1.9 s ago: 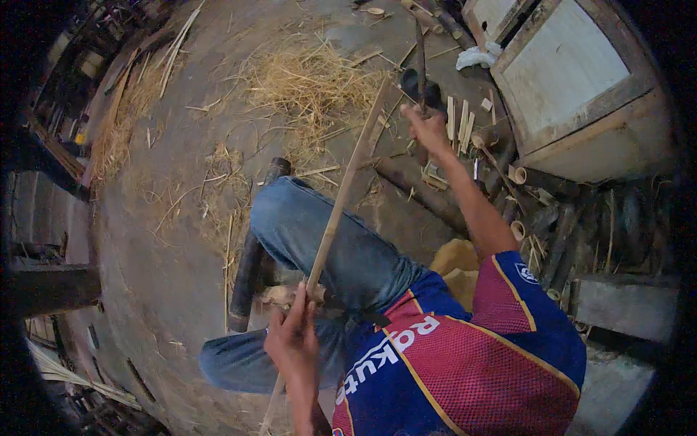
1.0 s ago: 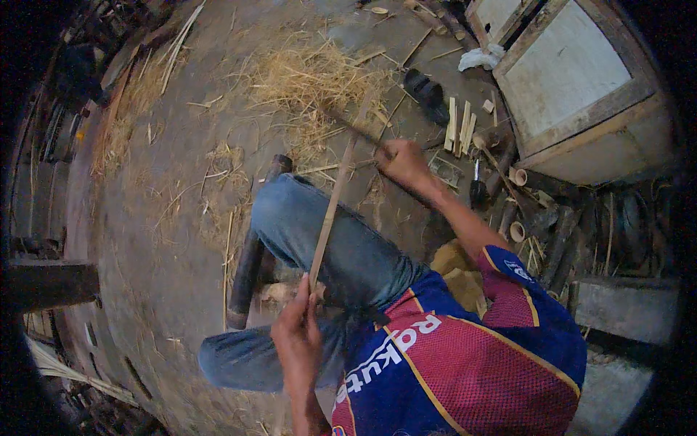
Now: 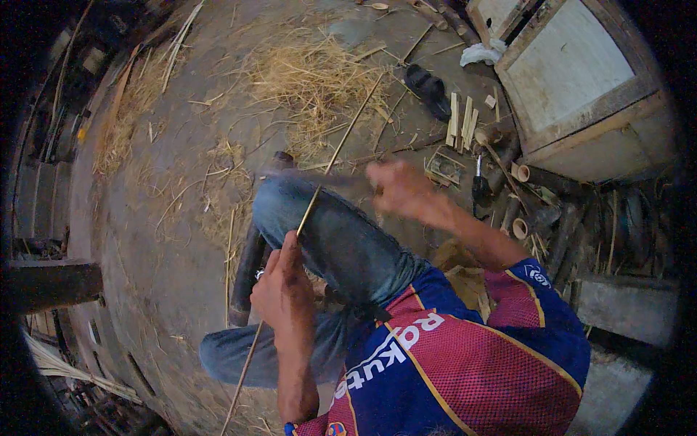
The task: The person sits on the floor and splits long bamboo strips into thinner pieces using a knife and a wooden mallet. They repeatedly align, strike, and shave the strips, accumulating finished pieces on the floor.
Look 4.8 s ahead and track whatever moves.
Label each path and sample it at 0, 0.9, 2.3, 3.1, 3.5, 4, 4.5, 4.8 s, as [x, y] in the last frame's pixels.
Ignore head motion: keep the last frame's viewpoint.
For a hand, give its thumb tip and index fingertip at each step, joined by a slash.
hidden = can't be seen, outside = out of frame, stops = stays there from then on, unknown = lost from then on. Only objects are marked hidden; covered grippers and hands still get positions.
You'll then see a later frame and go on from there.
long bamboo strip: [294, 242] [295, 256] [264, 263] [255, 294] [269, 268] [275, 268] [279, 256] [297, 258]
large knife with wooden handle: [343, 181] [370, 137] [378, 137] [367, 177] [373, 172] [355, 227] [347, 247] [380, 165]
left hand: [292, 262]/[291, 235] [293, 282]/[294, 248] [261, 283]/[255, 277] [261, 286]/[256, 280] [264, 289]/[258, 281] [270, 288]/[264, 281] [273, 282]/[266, 276] [294, 281]/[301, 287]
right hand: [367, 190]/[373, 176] [394, 164]/[390, 155] [387, 158]/[394, 181] [386, 189]/[393, 211] [384, 201]/[391, 222] [379, 234]/[388, 253] [373, 251]/[384, 267] [378, 179]/[376, 200]

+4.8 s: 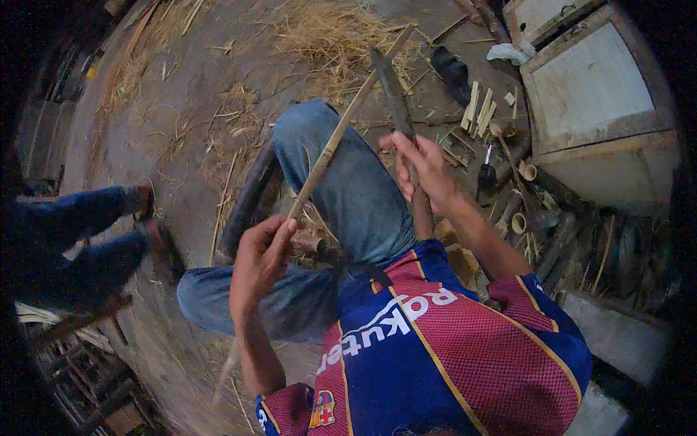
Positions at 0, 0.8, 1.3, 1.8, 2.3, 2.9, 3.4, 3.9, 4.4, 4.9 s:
long bamboo strip: [301, 201] [354, 198] [342, 192] [321, 188] [322, 191] [322, 199] [320, 193] [330, 190] [330, 208] [328, 213]
large knife with wooden handle: [402, 122] [405, 80] [400, 56] [344, 169] [370, 133] [386, 116] [440, 67] [354, 148] [439, 49] [412, 85]
left hand: [294, 224]/[299, 233] [298, 192]/[307, 184] [334, 235]/[338, 235] [318, 212]/[315, 206] [318, 214]/[315, 205] [306, 248]/[303, 240] [309, 240]/[302, 218] [321, 226]/[312, 209] [305, 270]/[299, 254] [307, 283]/[303, 262]
right hand: [398, 134]/[391, 156] [387, 98]/[385, 104] [386, 75]/[394, 65] [378, 164]/[387, 153] [400, 147]/[406, 139] [406, 124]/[407, 116] [424, 72]/[430, 81] [389, 135]/[392, 129] [436, 72]/[441, 74] [420, 94]/[428, 89]

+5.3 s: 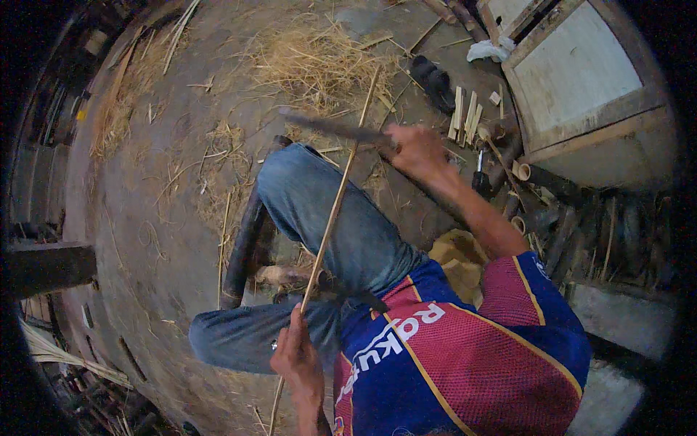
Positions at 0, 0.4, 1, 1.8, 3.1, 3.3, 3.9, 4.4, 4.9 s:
long bamboo strip: [322, 249] [320, 255] [315, 266] [295, 209] [245, 221] [269, 219] [313, 198] [316, 195] [324, 195]
large knife with wooden handle: [362, 134] [424, 79] [470, 78] [401, 96] [393, 176] [388, 162] [361, 168] [380, 153] [399, 146]
left hand: [301, 330]/[296, 311] [293, 342]/[288, 323] [289, 340]/[282, 319] [293, 231]/[292, 207] [255, 215]/[254, 210] [264, 227]/[262, 224] [263, 239]/[261, 237] [264, 243]/[262, 242] [263, 245]/[261, 244]
right hand: [397, 140]/[395, 126] [430, 91]/[434, 87] [453, 91]/[464, 98] [382, 110]/[381, 118] [394, 180]/[407, 182] [389, 171]/[399, 172] [364, 194]/[367, 187] [384, 175]/[391, 171] [404, 153]/[410, 152]

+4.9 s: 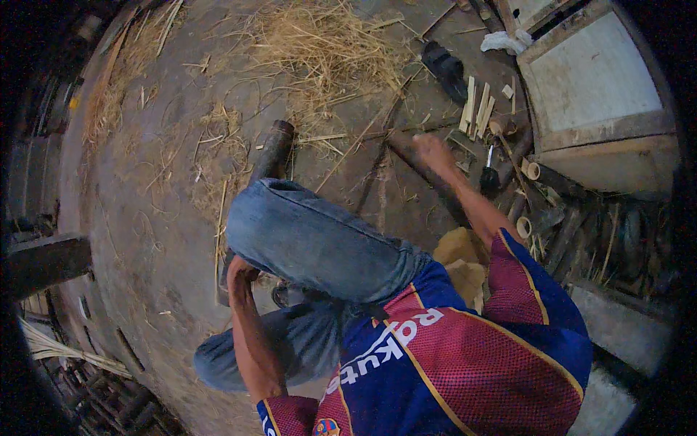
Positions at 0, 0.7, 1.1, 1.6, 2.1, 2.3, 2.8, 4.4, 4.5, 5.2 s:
long bamboo strip: [319, 189] [193, 235] [177, 302] [180, 322] [157, 381] [156, 391] [150, 398] [129, 376] [131, 378] [136, 378]
large knife with wooden handle: [399, 136] [418, 88] [229, 128] [185, 273] [273, 248] [285, 232] [239, 195] [234, 286] [228, 293] [230, 293]
dark bamboo log: [265, 174] [265, 174] [265, 174] [265, 174] [265, 174] [265, 174] [247, 224] [269, 182] stops
left hand: [258, 244]/[256, 243] [190, 269]/[193, 269] [169, 354]/[161, 351] [143, 409]/[126, 407] [103, 417]/[98, 386] [101, 428]/[96, 400] outside/[120, 428] [109, 418]/[112, 383] [112, 420]/[114, 386] [116, 421]/[118, 389]
right hand: [404, 144]/[409, 142] [413, 99]/[410, 106] [222, 155]/[233, 130] [207, 294]/[212, 278] [267, 269]/[272, 270] [280, 252]/[285, 254] [235, 220]/[237, 211] [246, 301]/[251, 291] [241, 308]/[245, 298] [238, 302]/[241, 293]

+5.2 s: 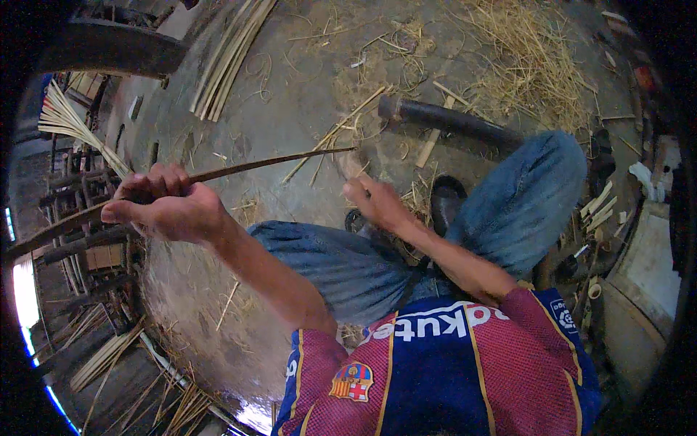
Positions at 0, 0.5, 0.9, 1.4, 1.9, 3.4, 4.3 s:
long bamboo strip: [180, 182] [172, 184] [178, 185] [152, 227] [171, 201] [174, 198] [175, 177]
large knife with wooden handle: [344, 178] [326, 192] [367, 177] [366, 187] [362, 199] [369, 188] [369, 178]
left hand: [100, 217]/[142, 179] [100, 218]/[140, 179] [103, 219]/[139, 184] [77, 273]/[103, 231] [101, 234]/[129, 202] [102, 230]/[132, 202] [122, 187]/[139, 173]
right hand: [347, 191]/[351, 186] [354, 207]/[360, 205] [372, 192]/[376, 192] [375, 201]/[379, 201] [368, 211]/[374, 207] [377, 201]/[383, 204] [377, 194]/[378, 199]

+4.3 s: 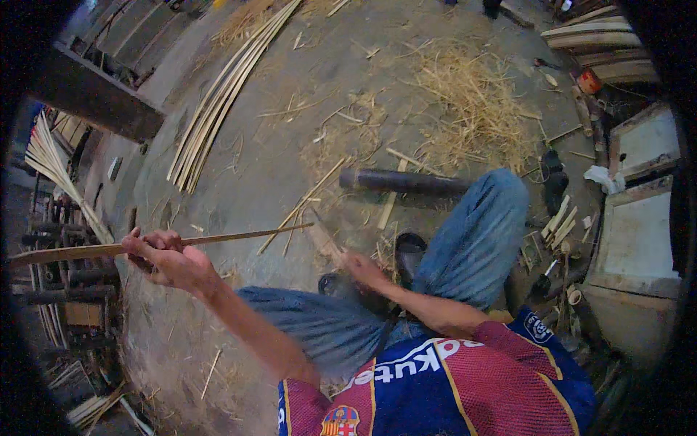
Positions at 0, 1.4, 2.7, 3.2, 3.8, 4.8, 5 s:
long bamboo strip: [169, 243] [180, 240] [202, 236] [200, 237] [196, 229] [188, 236] [187, 234]
large knife with wooden handle: [335, 244] [310, 266] [305, 269] [327, 249] [335, 251] [313, 270] [328, 256]
left hand: [122, 245]/[136, 236] [127, 244]/[163, 237] [124, 260]/[170, 254] [123, 249]/[168, 246] [136, 230]/[166, 223] [134, 243]/[158, 218] [132, 242]/[156, 215]
right hand: [344, 258]/[346, 262] [322, 278]/[327, 278] [321, 283]/[326, 281] [335, 269]/[338, 274] [343, 265]/[349, 278] [325, 280]/[331, 282] [330, 272]/[339, 278]

